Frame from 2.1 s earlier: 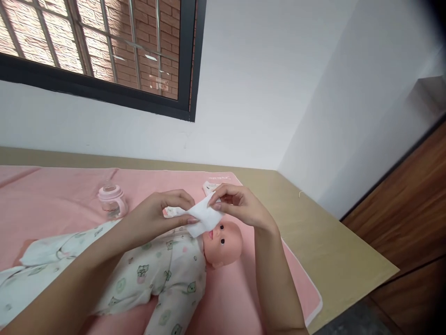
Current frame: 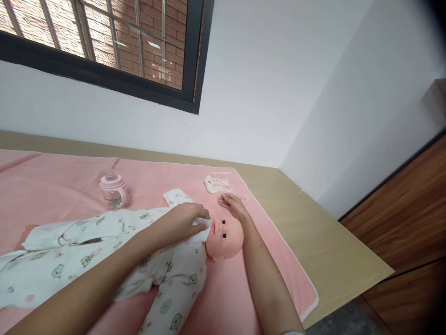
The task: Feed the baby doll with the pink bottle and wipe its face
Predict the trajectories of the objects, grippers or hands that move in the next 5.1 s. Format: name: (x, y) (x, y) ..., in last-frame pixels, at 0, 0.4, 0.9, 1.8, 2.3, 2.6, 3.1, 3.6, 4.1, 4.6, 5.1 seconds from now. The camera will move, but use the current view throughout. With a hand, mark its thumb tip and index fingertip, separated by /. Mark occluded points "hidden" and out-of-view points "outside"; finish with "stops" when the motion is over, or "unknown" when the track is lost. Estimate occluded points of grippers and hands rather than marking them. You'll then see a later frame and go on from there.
small white wipe: (201, 230) (203, 226) (206, 224) (209, 222) (203, 231) (207, 231) (206, 229) (206, 224) (208, 222) stops
left hand: (201, 223)/(207, 225) (204, 220)/(208, 222) (205, 216)/(211, 222) (203, 216)/(214, 224) (199, 221)/(208, 230) (205, 229)/(209, 236) (204, 225)/(207, 231) (205, 220)/(207, 225) (205, 218)/(211, 223) (202, 219)/(217, 228) (204, 216)/(215, 224)

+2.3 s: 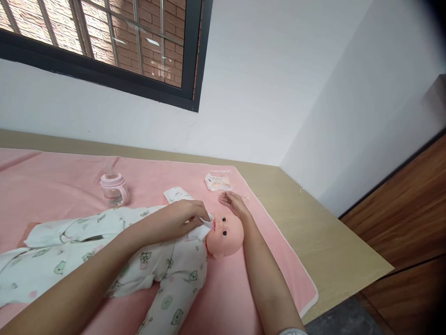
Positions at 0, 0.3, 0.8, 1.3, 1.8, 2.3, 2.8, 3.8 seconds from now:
small white wipe: (203, 228) (207, 229) (206, 226) (206, 222) (208, 220) (213, 221) (211, 219) (187, 195)
left hand: (200, 219)/(208, 228) (205, 227)/(209, 234) (204, 223)/(207, 228) (205, 218)/(207, 222) (205, 215)/(211, 221) (202, 216)/(217, 225) (204, 214)/(215, 221) (183, 189)/(190, 188)
right hand: (225, 192)/(223, 194) (225, 192)/(223, 194) (225, 192)/(223, 194) (225, 192)/(223, 194) (225, 192)/(223, 194) (225, 192)/(223, 194) (224, 192)/(223, 194) (198, 197)/(194, 200)

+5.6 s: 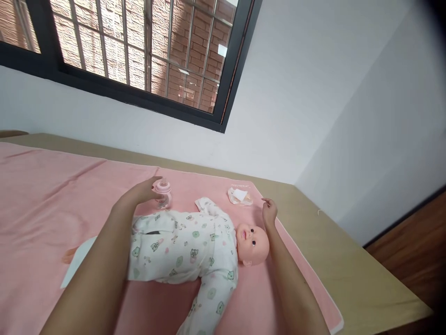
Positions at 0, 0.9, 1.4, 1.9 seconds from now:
pink baby bottle: (162, 194) (166, 185) (200, 187) (222, 203)
clear bottle cap: (262, 204) (266, 215) (277, 192) (265, 194)
left hand: (167, 194)/(164, 181) (171, 188)/(166, 177) (206, 189)/(202, 168) (230, 213)/(229, 183)
right hand: (264, 203)/(261, 198) (265, 215)/(268, 208) (269, 192)/(276, 187) (241, 200)/(248, 179)

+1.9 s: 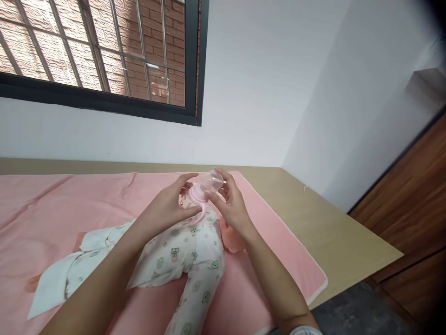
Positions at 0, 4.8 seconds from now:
pink baby bottle: (194, 198) (250, 194)
clear bottle cap: (213, 181) (254, 185)
right hand: (208, 192)/(215, 169) (250, 190)/(259, 178)

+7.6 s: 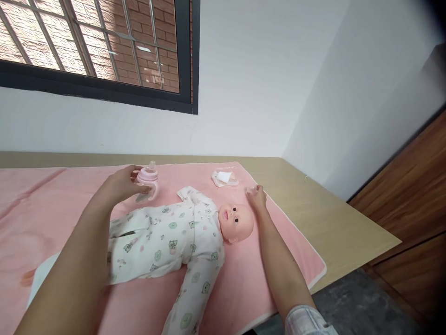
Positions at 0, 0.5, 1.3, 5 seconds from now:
pink baby bottle: (146, 182) (142, 186) (135, 192) (135, 195)
right hand: (249, 192)/(256, 186) (248, 192)/(259, 186) (252, 189)/(259, 187) (227, 231)/(223, 225)

